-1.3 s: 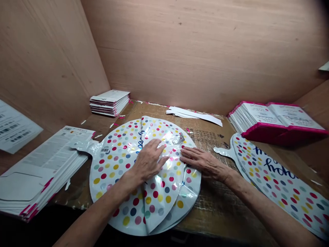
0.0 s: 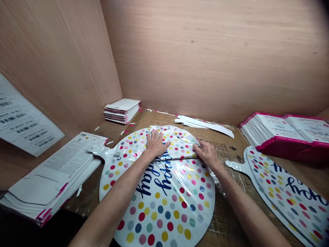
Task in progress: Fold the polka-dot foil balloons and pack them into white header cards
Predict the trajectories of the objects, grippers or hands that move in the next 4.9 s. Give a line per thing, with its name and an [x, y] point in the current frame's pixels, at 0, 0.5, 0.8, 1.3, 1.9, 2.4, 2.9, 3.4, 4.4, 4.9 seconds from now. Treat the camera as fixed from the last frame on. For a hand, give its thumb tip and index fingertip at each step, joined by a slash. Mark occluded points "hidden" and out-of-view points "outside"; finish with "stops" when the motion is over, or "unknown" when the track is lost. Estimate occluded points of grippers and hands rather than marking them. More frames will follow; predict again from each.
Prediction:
polka-dot foil balloon: [174, 143] [168, 142] [164, 154] [155, 189] [154, 166] [164, 166] [169, 171] [169, 167] [169, 204] hidden
white header card: [54, 172] [54, 172] [54, 172] [54, 172] [54, 172] [54, 172] [54, 172] [54, 172] [55, 173] [31, 184]
left hand: [170, 141]/[162, 132] [153, 129]/[155, 126] [161, 136]/[159, 137] [149, 188]/[148, 184] [137, 172]/[134, 169] [141, 167]/[137, 168] [153, 176]/[158, 172] [153, 164]/[156, 164] [83, 172]/[81, 171] [72, 183]/[81, 180]
right hand: [195, 146]/[196, 148] [188, 149]/[183, 149] unknown

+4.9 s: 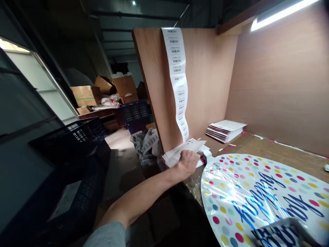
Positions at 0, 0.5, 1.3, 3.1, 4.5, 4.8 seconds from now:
white header card: [184, 151] [205, 162] [257, 190] [323, 237] outside outside

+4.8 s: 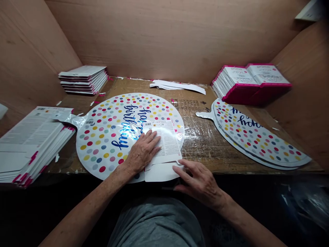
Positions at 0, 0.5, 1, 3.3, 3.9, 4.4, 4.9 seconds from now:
polka-dot foil balloon: [131, 134] [131, 134] [131, 134] [133, 137] [127, 143] [145, 136] [147, 139]
white header card: [162, 150] [156, 144] [161, 142] hidden hidden hidden hidden
left hand: [159, 147]/[161, 139] [152, 167]/[153, 169] [150, 156]/[141, 149] [77, 150]/[81, 159] [74, 142]/[79, 137] [136, 191]/[138, 190] [104, 134]/[94, 127]
right hand: [178, 185]/[177, 171] [168, 163]/[168, 164] [175, 169]/[171, 164] [78, 135]/[86, 137] [107, 122]/[109, 126] [162, 118]/[167, 123] [179, 116]/[183, 119]

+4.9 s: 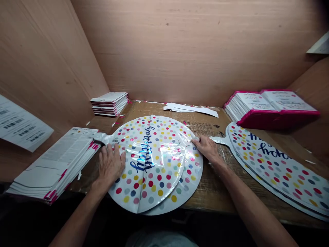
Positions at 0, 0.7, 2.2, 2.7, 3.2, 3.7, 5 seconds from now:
polka-dot foil balloon: [160, 161] [168, 160] [172, 134] [170, 133] [190, 131] [158, 157] [155, 145]
left hand: [123, 154]/[115, 147] [162, 159]/[151, 165] [150, 138]/[149, 133] [165, 134]/[159, 127] [162, 129]/[155, 124] [156, 155]/[153, 155] [147, 159]/[147, 159]

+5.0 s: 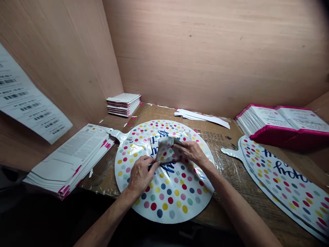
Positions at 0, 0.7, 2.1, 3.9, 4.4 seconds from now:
polka-dot foil balloon: [167, 150] [161, 147] [156, 144] [197, 187] [163, 194]
white header card: [68, 156] [68, 156] [68, 156] [148, 176] [141, 155]
left hand: [158, 163]/[157, 162] [155, 153]/[156, 145] [147, 146]/[143, 145] [163, 162]/[157, 165] [146, 175]/[147, 176]
right hand: [176, 147]/[179, 154] [161, 137]/[169, 140] unknown

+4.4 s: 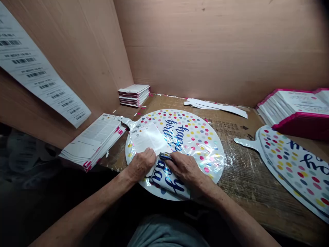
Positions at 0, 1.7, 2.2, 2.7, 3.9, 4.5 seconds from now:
polka-dot foil balloon: [169, 175] [175, 159] [172, 151] hidden hidden hidden
white header card: [149, 141] [160, 135] [166, 136] [173, 138] [191, 170] [194, 171]
left hand: [153, 158]/[154, 160] [141, 136]/[164, 133] unknown
right hand: [168, 162]/[170, 163] [182, 176]/[178, 161] [174, 168]/[165, 155] [168, 165]/[171, 148] [183, 182]/[188, 183] [204, 208]/[198, 195]

